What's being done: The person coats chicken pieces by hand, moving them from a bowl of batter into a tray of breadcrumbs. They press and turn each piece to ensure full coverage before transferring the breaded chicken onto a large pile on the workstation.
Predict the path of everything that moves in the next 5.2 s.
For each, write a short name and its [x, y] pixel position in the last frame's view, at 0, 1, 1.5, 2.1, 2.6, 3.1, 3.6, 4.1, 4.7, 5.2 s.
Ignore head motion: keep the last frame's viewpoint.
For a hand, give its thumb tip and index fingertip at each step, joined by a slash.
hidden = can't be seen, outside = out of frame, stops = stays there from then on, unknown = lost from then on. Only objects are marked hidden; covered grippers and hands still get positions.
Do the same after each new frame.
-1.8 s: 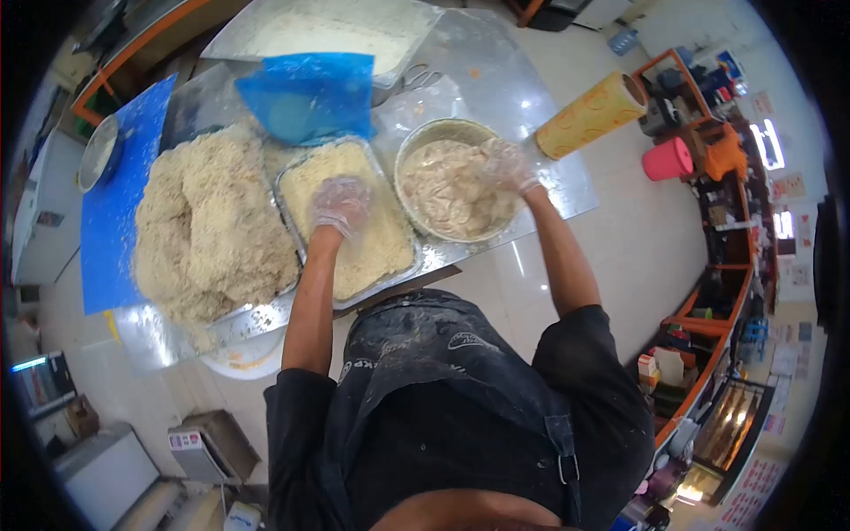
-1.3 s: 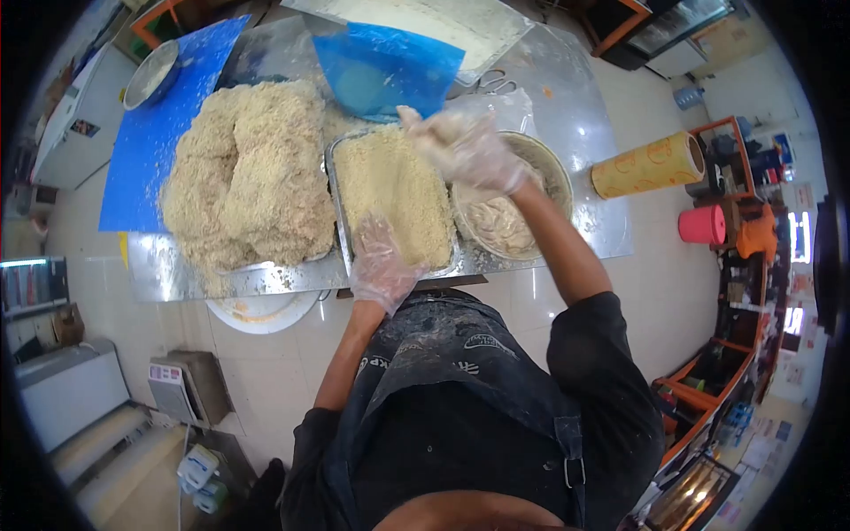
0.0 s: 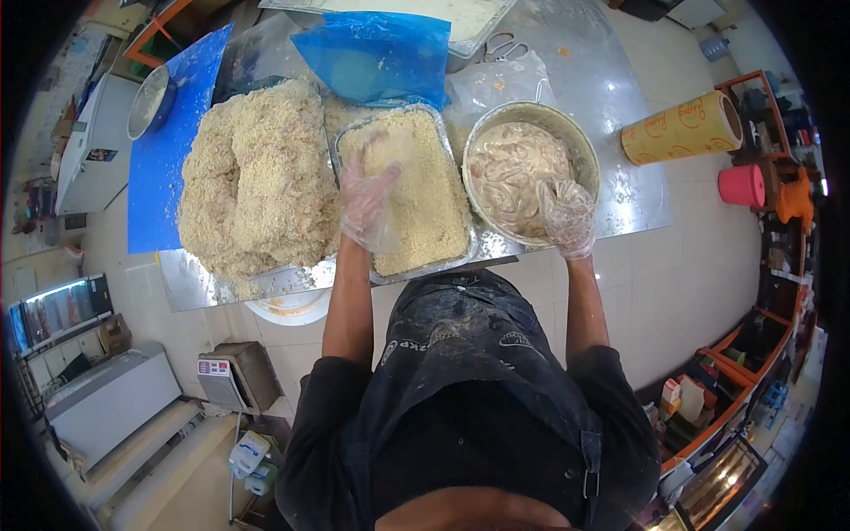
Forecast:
chicken piece: [389, 149] [388, 164] [388, 164] hidden hidden hidden [389, 149] [220, 181] [198, 202] hidden
left hand: [397, 169]/[383, 139] [394, 203]/[369, 160] [405, 209]/[401, 195] [438, 234]/[434, 218] [433, 191]/[403, 146] [402, 149]/[367, 117] [395, 175]/[368, 129] [196, 175]/[171, 148] [181, 184]/[164, 172] [136, 287]/[137, 262]
right hand: [546, 199]/[545, 192] [548, 199]/[544, 188] [547, 200]/[543, 189] [547, 198]/[545, 189] [546, 191]/[548, 190] [548, 191]/[550, 189] [553, 187]/[554, 183] [551, 188]/[553, 185] [518, 174]/[507, 159] [540, 179]/[540, 160]

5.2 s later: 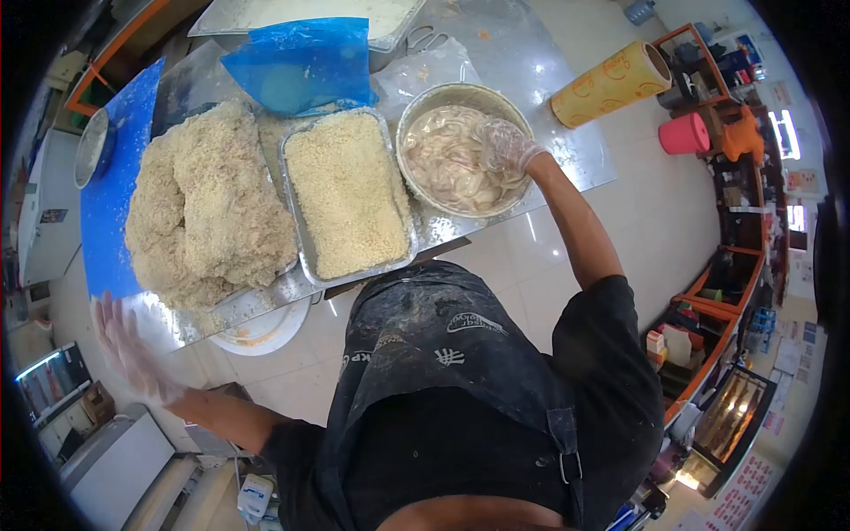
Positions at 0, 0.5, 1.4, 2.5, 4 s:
chicken piece: hidden hidden [475, 146] [440, 172] [349, 169]
left hand: [99, 327]/[97, 303] [181, 320]/[166, 295] [364, 145]/[346, 129] [354, 156]/[348, 129] [367, 192]/[362, 151]
right hand: [476, 155]/[474, 138] [449, 132]/[446, 119] [467, 146]/[471, 136] [423, 185]/[421, 174] [469, 178]/[470, 172]

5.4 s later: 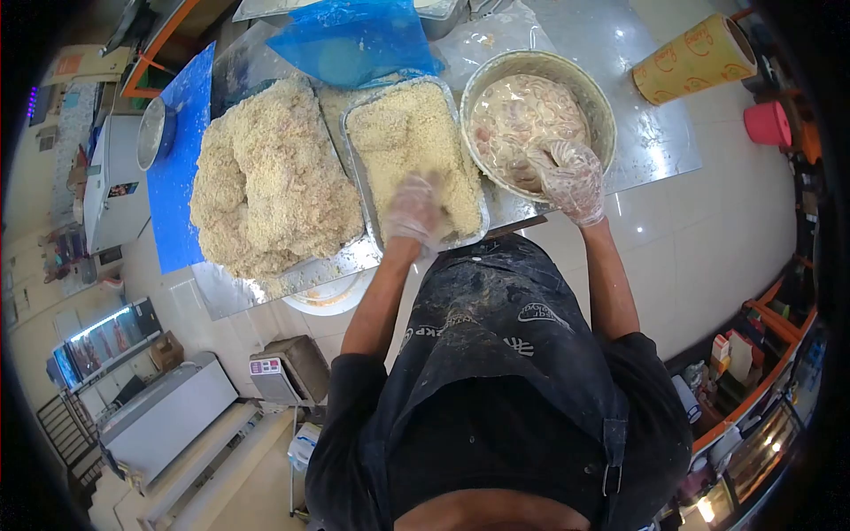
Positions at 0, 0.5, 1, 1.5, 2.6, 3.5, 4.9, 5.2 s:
chicken piece: hidden hidden hidden [383, 131] [202, 199] hidden hidden hidden
chicken piece: hidden hidden hidden hidden hidden [587, 130] [562, 94] [548, 102]
left hand: [435, 201]/[429, 171] [432, 211]/[410, 186] [377, 121]/[336, 103] [400, 137]/[382, 126] [188, 177]/[169, 165] [232, 329]/[249, 261] [404, 133]/[370, 111] [442, 213]/[408, 180]
right hand: [538, 155]/[543, 154] [538, 156]/[543, 155] [536, 158]/[542, 152] [535, 154]/[543, 154] [541, 169]/[528, 154] [549, 104]/[549, 91] [551, 107]/[549, 85] [533, 100]/[527, 81]

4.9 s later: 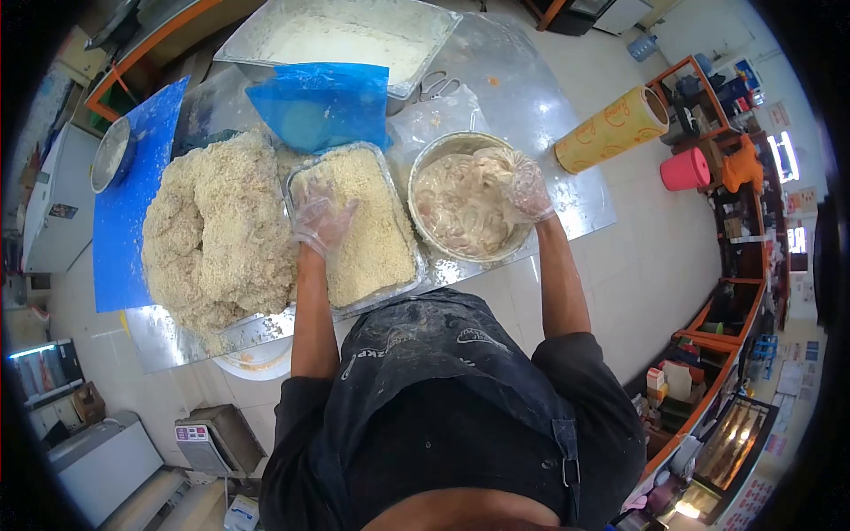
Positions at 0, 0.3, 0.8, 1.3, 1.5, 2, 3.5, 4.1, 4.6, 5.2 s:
chicken piece: [497, 170] [486, 177] [352, 226] [346, 205] [346, 205] [348, 214] [347, 211] [361, 213] hidden hidden
left hand: [355, 201]/[325, 177] [386, 276]/[355, 244] [375, 270]/[337, 249] [360, 204]/[318, 201] [381, 238]/[326, 214] [360, 221]/[334, 201] [379, 225]/[354, 190] [355, 216]/[343, 172] [395, 263]/[393, 233] [393, 268]/[379, 244]
right hand: [487, 181]/[486, 163] [474, 175]/[469, 159] [393, 245]/[377, 235] [461, 217]/[464, 211] [481, 212]/[483, 207] [485, 214]/[488, 211] stops

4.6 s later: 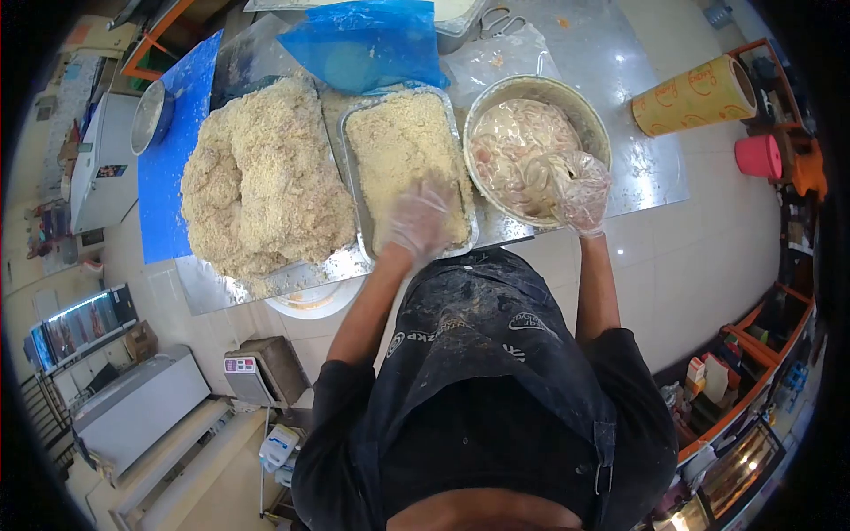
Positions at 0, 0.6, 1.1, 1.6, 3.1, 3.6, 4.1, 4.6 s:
chicken piece: hidden hidden hidden hidden [219, 126] [211, 138] [189, 144] [189, 144]
left hand: [448, 216]/[447, 183] [446, 219]/[432, 192] [405, 147]/[360, 111] [425, 167]/[376, 129] [195, 127]/[194, 127] [189, 141]/[183, 145] [117, 156]/[130, 136] [137, 405]/[142, 301]
right hand: [556, 170]/[560, 164] [554, 170]/[559, 163] [556, 170]/[561, 165] [559, 169]/[563, 164] [564, 166]/[571, 157] [565, 171]/[573, 147] [503, 163]/[499, 147] [559, 136]/[554, 116]

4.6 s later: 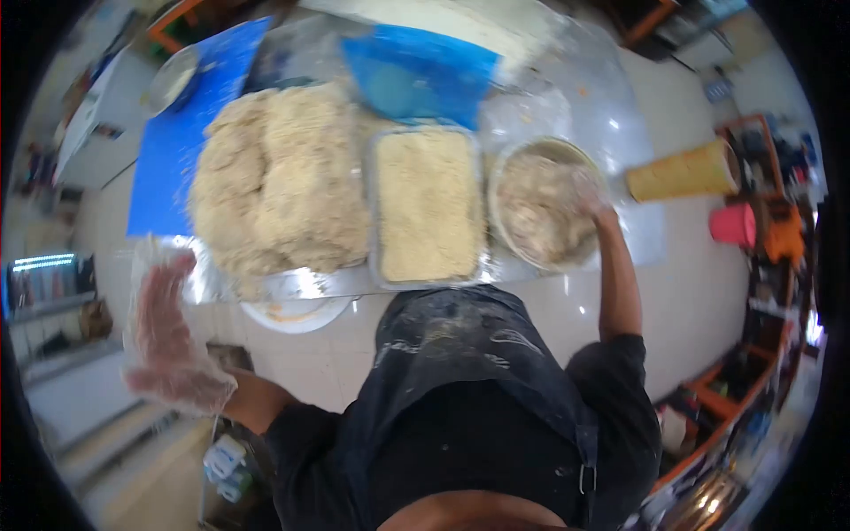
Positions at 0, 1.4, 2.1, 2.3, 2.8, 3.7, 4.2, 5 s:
chicken piece: hidden [570, 202] [569, 174] [537, 141] [486, 122] [434, 185] [428, 178] hidden
left hand: [127, 389]/[154, 265] [456, 172]/[457, 157] [455, 221]/[440, 210] [450, 165]/[429, 151] [444, 254]/[427, 219] [443, 225]/[408, 179] [462, 206]/[432, 160] [417, 155]/[412, 149]
right hand: [563, 193]/[561, 175] [558, 201]/[563, 186] [571, 185]/[571, 167] [542, 147]/[548, 130] [475, 130]/[477, 126] [559, 224]/[563, 214] [557, 232]/[563, 217] [560, 226]/[565, 217]

